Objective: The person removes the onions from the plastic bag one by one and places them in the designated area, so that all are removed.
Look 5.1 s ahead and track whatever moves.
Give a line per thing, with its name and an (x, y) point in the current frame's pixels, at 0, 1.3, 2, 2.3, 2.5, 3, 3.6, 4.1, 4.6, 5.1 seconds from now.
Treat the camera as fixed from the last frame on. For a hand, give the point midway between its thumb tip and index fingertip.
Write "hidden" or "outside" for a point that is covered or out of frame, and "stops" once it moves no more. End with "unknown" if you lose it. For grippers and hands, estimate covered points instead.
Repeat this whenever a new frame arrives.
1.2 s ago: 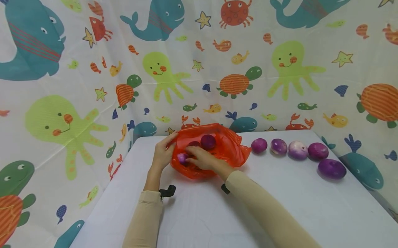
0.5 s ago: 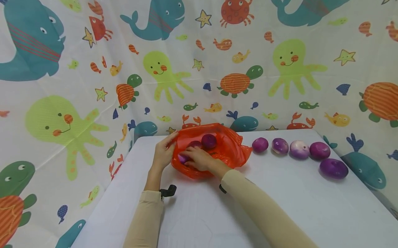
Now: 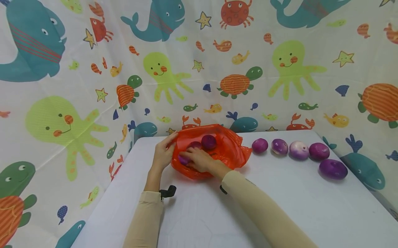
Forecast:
purple and white onion: (185, 159) (194, 161) (199, 154) (203, 153) (205, 152) (214, 148) (224, 142) (231, 141) (235, 139) (244, 136)
right hand: (179, 161) (189, 162) (193, 156) (196, 154) (198, 154) (207, 150) (218, 143) (224, 142) (229, 139) (237, 136)

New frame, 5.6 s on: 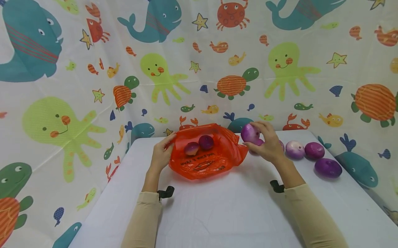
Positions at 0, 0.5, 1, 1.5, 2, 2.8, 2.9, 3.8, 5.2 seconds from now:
purple and white onion: (250, 134) (260, 131) (266, 131) (273, 133) (284, 136) (292, 144) (294, 146) (297, 157) (301, 163)
right hand: (245, 134) (254, 130) (260, 131) (267, 132) (279, 136) (285, 144) (286, 146) (291, 157) (295, 163)

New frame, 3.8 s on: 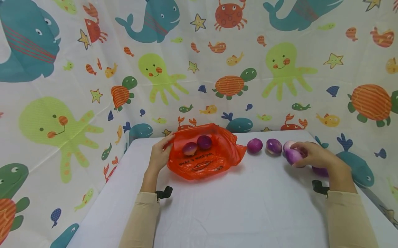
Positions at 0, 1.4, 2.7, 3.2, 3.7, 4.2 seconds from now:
purple and white onion: (295, 157) (298, 163) (302, 164) stops
right hand: (288, 156) (293, 162) (284, 148) (271, 140) (254, 139) (238, 141)

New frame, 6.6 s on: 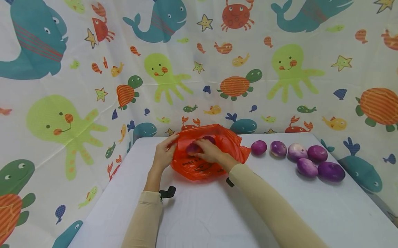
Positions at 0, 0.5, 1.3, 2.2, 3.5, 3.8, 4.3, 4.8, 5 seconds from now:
purple onion with a pale patch: (193, 149) (194, 150) (196, 156) (197, 153) (210, 145) (212, 145) (215, 143) (219, 143) (221, 142)
right hand: (189, 149) (189, 152) (190, 156) (190, 155) (203, 148) (205, 147) (210, 145) (214, 147) (217, 146)

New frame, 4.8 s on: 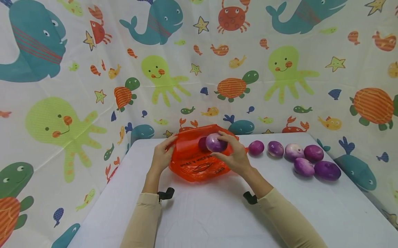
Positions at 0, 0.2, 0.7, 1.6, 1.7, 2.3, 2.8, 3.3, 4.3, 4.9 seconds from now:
purple onion with a pale patch: (216, 143) (218, 142) (229, 137) (244, 136) (245, 136) (248, 136) (254, 136) (262, 137) (268, 146) (272, 151)
right hand: (211, 147) (214, 147) (225, 141) (242, 143) (243, 143) (244, 139) (252, 138) (260, 138) (263, 146) (266, 153)

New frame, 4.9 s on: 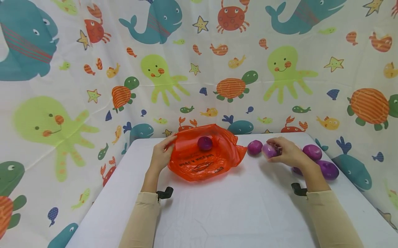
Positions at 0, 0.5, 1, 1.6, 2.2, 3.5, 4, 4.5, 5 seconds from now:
purple onion with a pale patch: (271, 151) (274, 157) (278, 162) stops
right hand: (265, 152) (267, 159) (271, 164) (273, 165) (262, 151) (243, 142) (221, 144) (205, 146) (200, 144)

